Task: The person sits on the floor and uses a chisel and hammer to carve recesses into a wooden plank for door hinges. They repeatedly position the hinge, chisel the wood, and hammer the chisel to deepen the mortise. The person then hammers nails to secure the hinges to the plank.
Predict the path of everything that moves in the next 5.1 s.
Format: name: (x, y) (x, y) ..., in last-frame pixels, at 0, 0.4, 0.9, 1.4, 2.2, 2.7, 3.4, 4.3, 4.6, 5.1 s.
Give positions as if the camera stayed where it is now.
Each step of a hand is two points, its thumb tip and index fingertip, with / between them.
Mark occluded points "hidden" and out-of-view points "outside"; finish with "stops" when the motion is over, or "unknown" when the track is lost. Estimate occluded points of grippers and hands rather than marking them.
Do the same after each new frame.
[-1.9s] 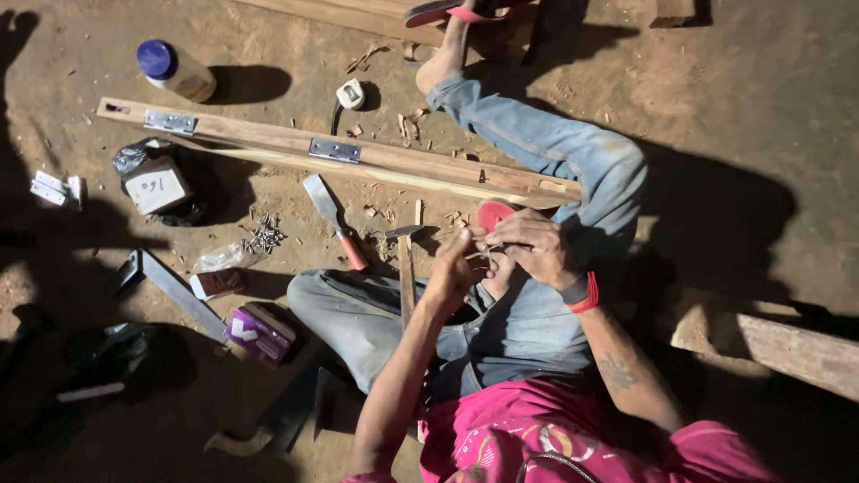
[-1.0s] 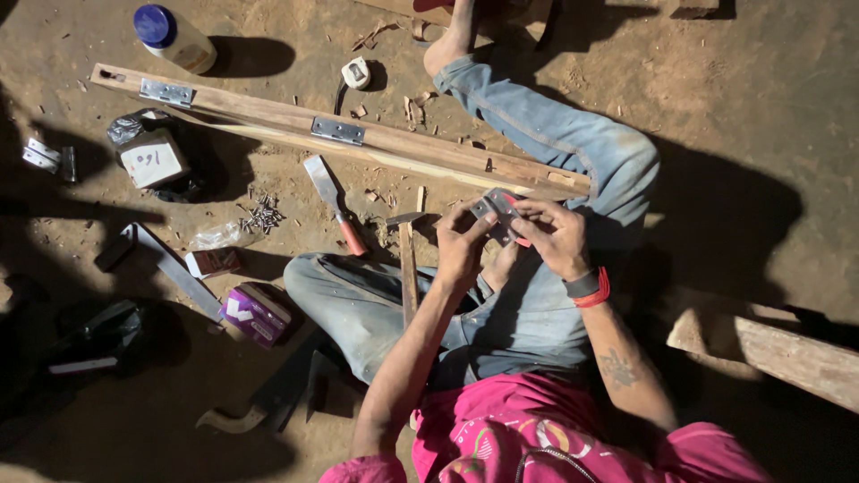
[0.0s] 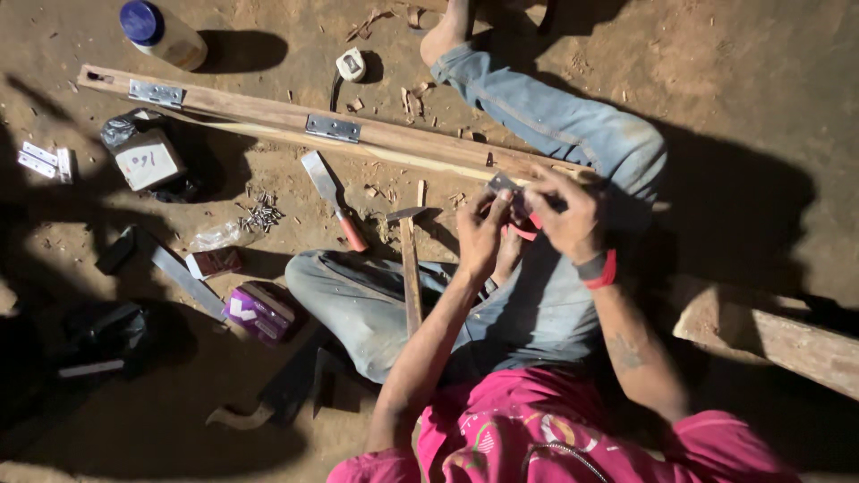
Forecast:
loose steel butt hinge: (510, 192) (509, 171) (508, 172) (510, 174) (511, 169) (508, 172) (509, 169) (508, 174) stops
hammer with long wooden handle: (411, 272) (411, 272) (411, 272) (411, 272) (412, 302) (347, 254) (338, 193) (361, 190) (369, 202) (377, 194)
left hand: (507, 196)/(510, 197) (503, 172)/(493, 181) (506, 170)/(498, 184) (505, 165)/(509, 181) (431, 259)/(414, 234) (421, 257)/(442, 223) (416, 218)/(451, 192) (412, 229)/(442, 191) (400, 223)/(442, 207) (420, 229)/(457, 222)
right hand: (534, 192)/(539, 169) (545, 160)/(544, 151) (522, 164)/(544, 160) (520, 171)/(522, 157) (520, 180)/(519, 166) (520, 183)/(520, 170) (521, 182)/(519, 169) (527, 183)/(524, 165) (529, 191)/(531, 165) (532, 197)/(533, 152)

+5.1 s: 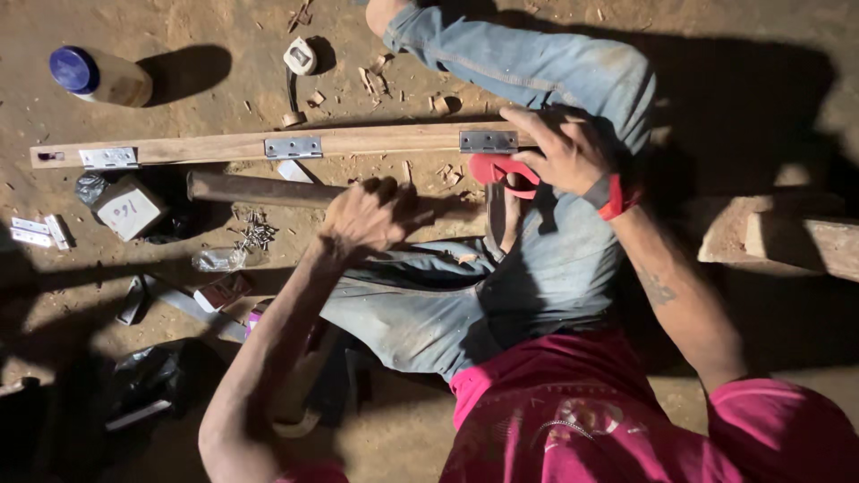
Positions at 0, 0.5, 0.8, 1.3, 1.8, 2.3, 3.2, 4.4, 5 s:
hammer with long wooden handle: (352, 199) (373, 206) (383, 208) (376, 215) (374, 216) (395, 219) (388, 218) (402, 221) (420, 214)
left hand: (412, 215)/(447, 199) (418, 210)/(436, 181) (426, 218)/(452, 182) (425, 215)/(456, 187) (409, 210)/(429, 178) (425, 196)/(426, 143) (420, 183)/(413, 142) (436, 190)/(432, 143) (446, 188)/(440, 135)
right hand: (519, 154)/(509, 107) (539, 142)/(507, 106) (505, 128)/(504, 115) (505, 126)/(503, 120) (507, 126)/(508, 120) (518, 127)/(514, 116) (503, 142)/(502, 131) (518, 152)/(526, 131) (523, 141)/(519, 131)

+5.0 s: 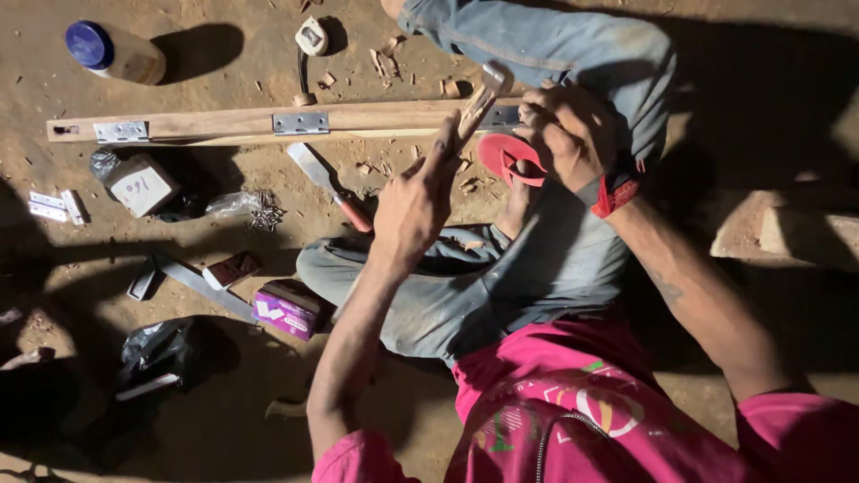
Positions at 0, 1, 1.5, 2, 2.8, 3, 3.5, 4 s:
loose steel butt hinge: (502, 117) (494, 117) (492, 118) (486, 159) (404, 180) stops
hammer with long wooden handle: (423, 190) (439, 275) (467, 274) (454, 275) stops
wide chisel with orange handle: (330, 189) (330, 189) (330, 189) (330, 189) (336, 190) (337, 187) (357, 206) (500, 212)
left hand: (452, 172)/(448, 116) (425, 219)/(439, 226) (464, 210)/(469, 212) (472, 193)/(455, 162) (396, 182)/(368, 173) (369, 201)/(331, 191) (382, 247)/(367, 223) (510, 260)/(494, 222)
right hand: (533, 124)/(529, 114) (524, 130)/(522, 107) (515, 124)/(507, 105) (511, 161)/(496, 131) (569, 94)/(560, 74) (561, 94)/(549, 71) (549, 72)/(543, 57) (571, 51)/(572, 37)

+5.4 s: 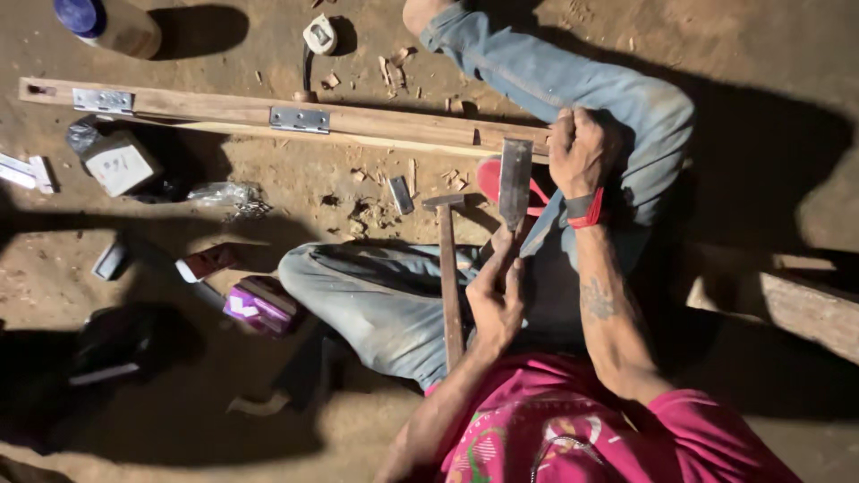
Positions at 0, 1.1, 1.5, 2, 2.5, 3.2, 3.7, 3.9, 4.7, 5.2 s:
wide chisel with orange handle: (510, 228) (485, 224) (487, 229) (497, 231) (504, 230) (506, 209) (481, 227) (479, 223) (484, 216) (477, 225)
left hand: (513, 264)/(506, 241) (483, 271)/(477, 242) (485, 273)/(481, 241) (494, 272)/(488, 242) (506, 276)/(496, 243) (511, 252)/(504, 226) (483, 266)/(476, 238) (480, 264)/(473, 237) (486, 252)/(481, 226) (476, 267)/(473, 237)
right hand: (563, 113)/(566, 126) (572, 94)/(569, 116) (573, 94)/(567, 115) (568, 95)/(566, 117) (566, 100)/(574, 124) (567, 103)/(569, 124) (567, 105)/(574, 119) (567, 104)/(571, 120) (569, 108)/(574, 116) (574, 102)/(571, 119)

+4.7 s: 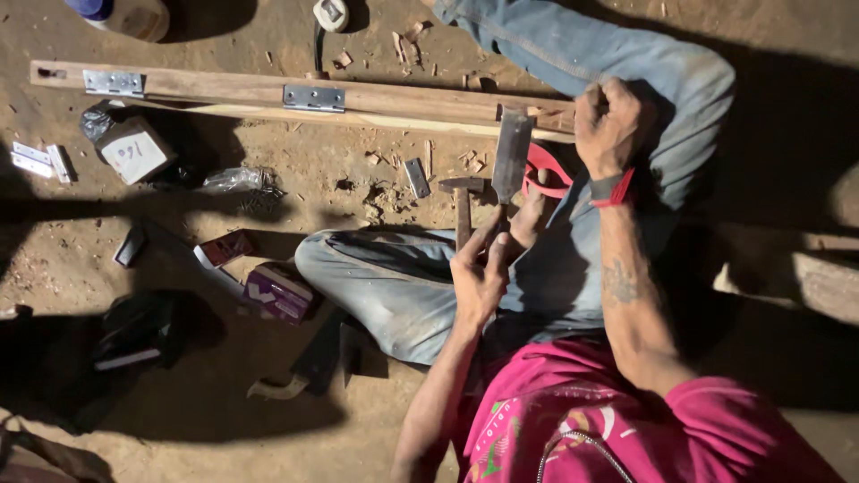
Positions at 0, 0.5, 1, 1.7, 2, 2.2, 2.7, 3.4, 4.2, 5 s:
loose steel butt hinge: (417, 177) (417, 177) (417, 177) (417, 177) (417, 177) (417, 177) (429, 168) (449, 153) (469, 163) (508, 172)
wide chisel with orange handle: (503, 203) (496, 211) (517, 215) (365, 218) (365, 195) (356, 181) (350, 185) stops
left hand: (504, 239)/(499, 213) (494, 254)/(491, 224) (518, 255)/(512, 226) (423, 237)/(407, 234) (388, 182)/(378, 188) (372, 165)/(361, 178) (402, 168)/(382, 153) (448, 149)/(435, 139) (465, 174)/(452, 154) (504, 181)/(493, 150)
right hand: (591, 89)/(596, 96) (597, 82)/(593, 99) (590, 86)/(591, 106) (544, 114)/(564, 102) (538, 116)/(539, 97) (544, 108)/(549, 110) (554, 113)/(563, 115) (493, 167)/(489, 149) (481, 177)/(476, 150) (527, 171)/(529, 146)

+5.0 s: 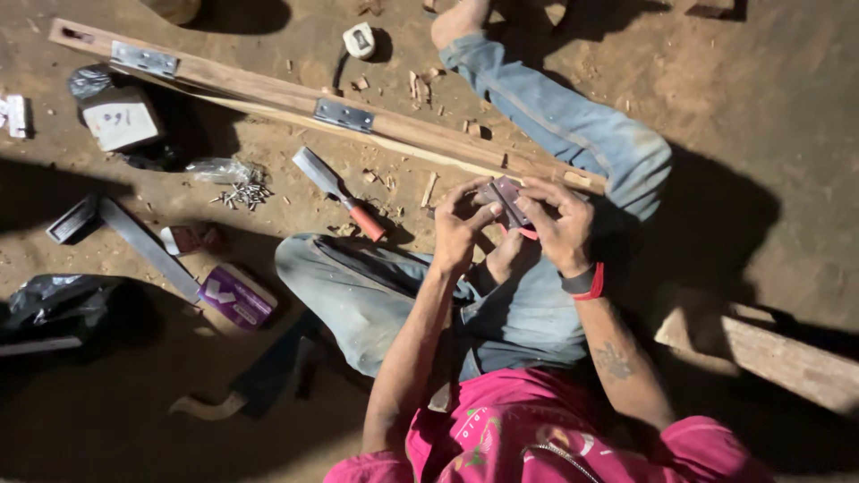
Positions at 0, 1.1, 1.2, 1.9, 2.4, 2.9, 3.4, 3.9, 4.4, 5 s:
loose steel butt hinge: (502, 203) (519, 189) (519, 186) (515, 177) (507, 177) (510, 180) (511, 180) (508, 177) (437, 192) (443, 194)
wide chisel with orange handle: (342, 196) (342, 196) (342, 196) (342, 196) (342, 196) (342, 196) (342, 196) (342, 196) (340, 191) (506, 131)
left hand: (497, 210)/(489, 182) (512, 196)/(505, 185) (511, 191)/(502, 185) (508, 182)/(498, 181) (501, 181)/(490, 180) (502, 182)/(491, 179) (444, 248)/(426, 231) (456, 256)/(438, 233) (367, 198)/(338, 184) (432, 228)/(433, 196)
right hand: (521, 202)/(526, 181) (581, 168)/(583, 156) (571, 172)/(573, 161) (545, 186)/(545, 171) (554, 203)/(561, 190) (535, 192)/(527, 193) (537, 190)/(531, 196) (529, 175)/(513, 179) (446, 179)/(444, 189) (483, 187)/(486, 131)

